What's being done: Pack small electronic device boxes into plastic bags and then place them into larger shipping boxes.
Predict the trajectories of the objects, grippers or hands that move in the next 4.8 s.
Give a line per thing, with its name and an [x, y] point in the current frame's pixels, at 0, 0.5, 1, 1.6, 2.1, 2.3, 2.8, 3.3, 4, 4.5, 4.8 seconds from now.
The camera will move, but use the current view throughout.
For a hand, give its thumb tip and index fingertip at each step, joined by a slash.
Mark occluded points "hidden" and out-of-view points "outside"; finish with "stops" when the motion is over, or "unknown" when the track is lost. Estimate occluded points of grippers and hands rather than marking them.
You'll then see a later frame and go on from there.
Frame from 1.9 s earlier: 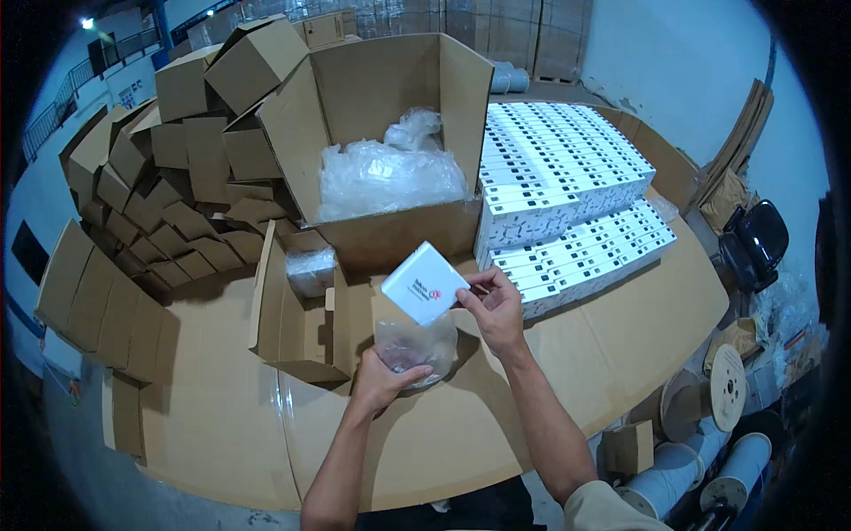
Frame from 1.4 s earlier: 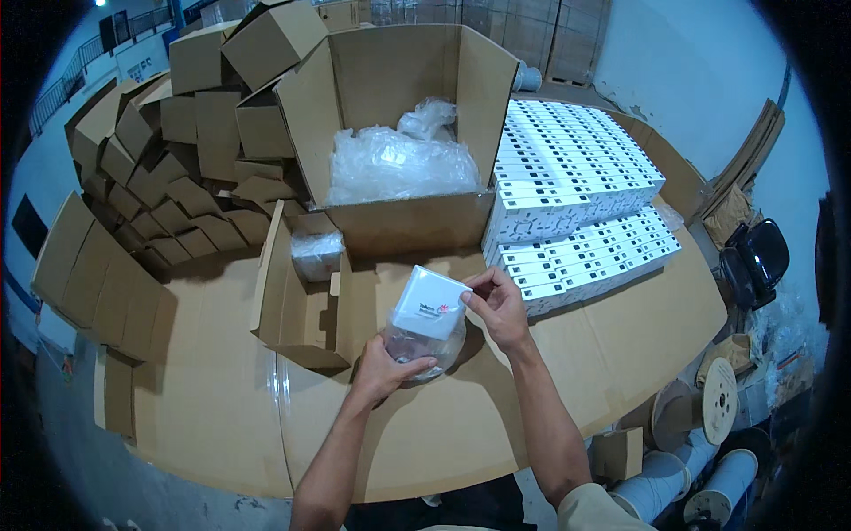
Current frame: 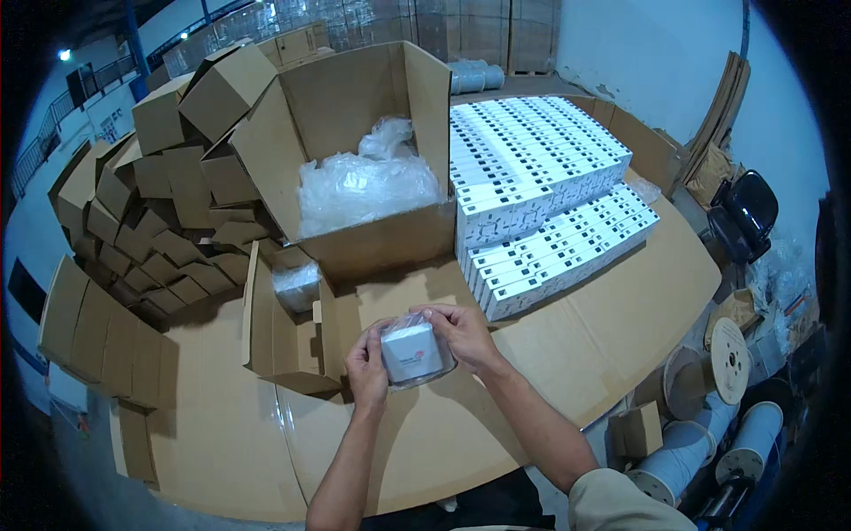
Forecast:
small white device box: [411, 352] [408, 339] [408, 344] [413, 345] [412, 345] [414, 345] [415, 343] [420, 339] [410, 343] [413, 340] [385, 301]
clear plastic bag: [414, 353] [405, 337] [407, 340] [410, 342] [411, 343] [411, 342] [414, 342] [421, 339] [410, 343] [411, 341] [382, 301]
left hand: [373, 329]/[391, 324] [377, 330]/[375, 311] [396, 340]/[395, 329] [386, 332]/[378, 339] [386, 332]/[373, 327] [387, 333]/[374, 328] [403, 353]/[392, 346] [406, 352]/[407, 343] [406, 345]/[390, 328] [414, 360]/[375, 326] [416, 418]/[377, 385]
right hand: [425, 313]/[413, 314] [426, 312]/[412, 311] [423, 335]/[417, 319] [428, 327]/[439, 329] [427, 342]/[419, 321] [426, 347]/[418, 332] [428, 345]/[423, 328] [426, 346]/[421, 329] [431, 339]/[423, 321] [435, 336]/[428, 321] [418, 304]/[414, 291]

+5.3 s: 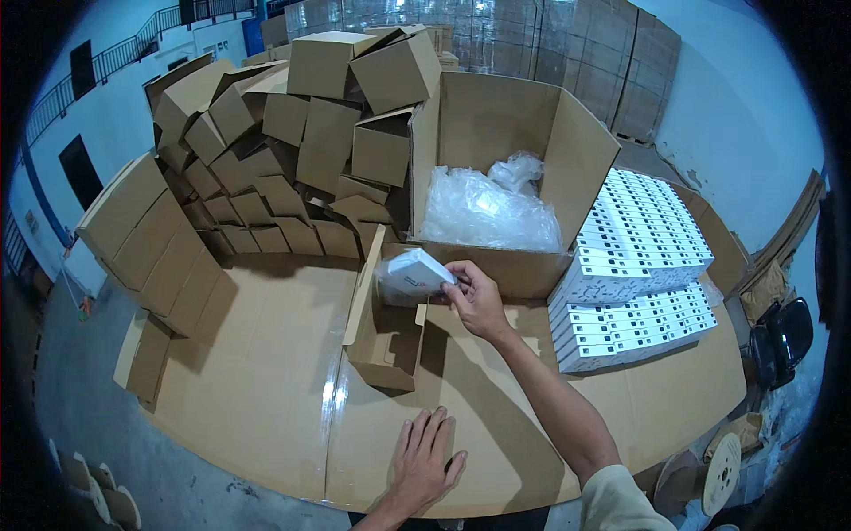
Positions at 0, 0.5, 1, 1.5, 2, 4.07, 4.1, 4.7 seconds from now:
small white device box: [418, 273] [398, 286] [395, 290] [405, 288] stops
clear plastic bag: [415, 275] [398, 285] [395, 288] [406, 284] stops
small white device box: hidden hidden hidden hidden [632, 287] [497, 334] [496, 335] [503, 335]
left hand: [463, 456]/[449, 421] [463, 454]/[449, 421] [462, 453]/[451, 420] [464, 416]/[456, 383] [468, 388]/[466, 362] [470, 346]/[467, 325] [469, 346]/[467, 326] [481, 343]/[465, 317]
right hand: [445, 283]/[443, 270] [424, 289]/[419, 280] [420, 293]/[422, 289] [592, 298]/[598, 274] [628, 299]/[636, 280] [512, 349]/[519, 328] [511, 350]/[518, 328] [515, 372]/[529, 336]

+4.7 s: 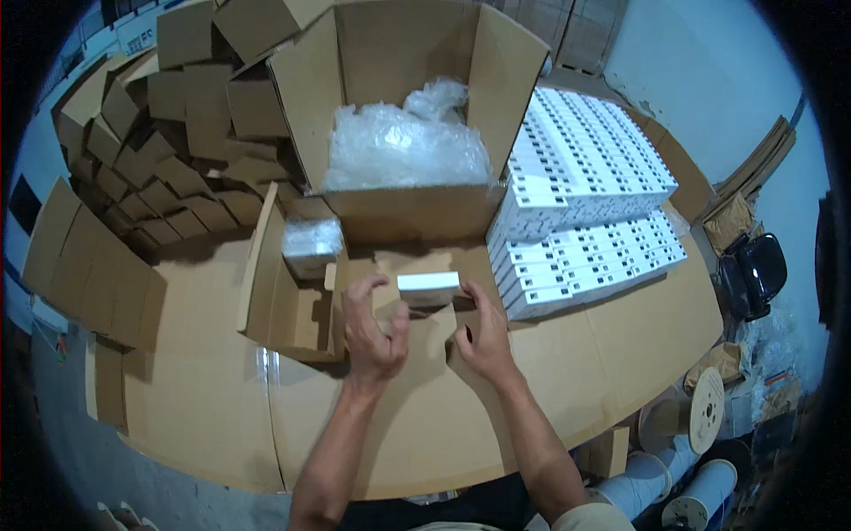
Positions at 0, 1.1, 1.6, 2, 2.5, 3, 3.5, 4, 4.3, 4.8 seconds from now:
clear plastic bag: hidden [390, 98] [399, 44] [431, 292] [424, 347] [416, 342] [426, 354] [445, 350] [438, 346] [426, 331]
left hand: [407, 303]/[382, 275] [387, 103]/[378, 92] [393, 42]/[381, 49] [422, 285]/[418, 279] [398, 353]/[400, 338] [411, 347]/[399, 341] [408, 351]/[379, 326] [429, 370]/[427, 348] [409, 370]/[415, 345] [406, 361]/[403, 338]

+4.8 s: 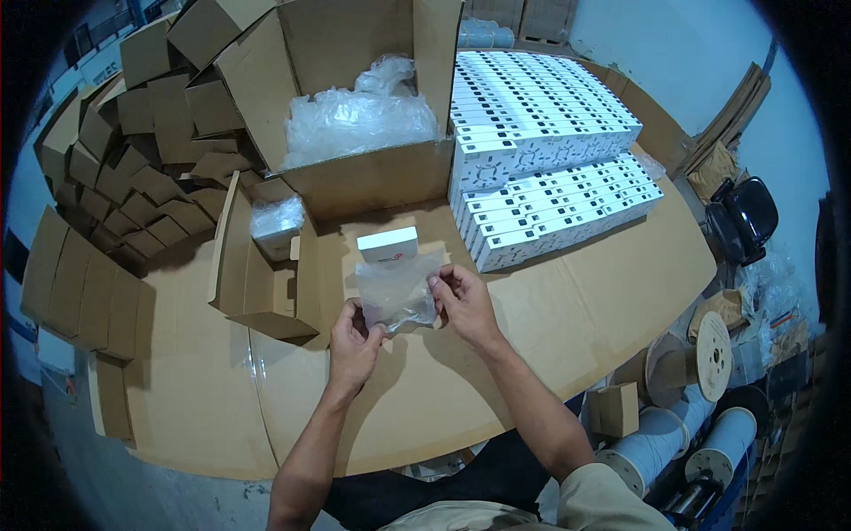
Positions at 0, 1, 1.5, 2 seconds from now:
clear plastic bag: [398, 292] [396, 310] [407, 314] [397, 318]
left hand: [382, 326]/[375, 302] [347, 279]/[357, 285] [366, 289]/[374, 293] [350, 287]/[362, 293]

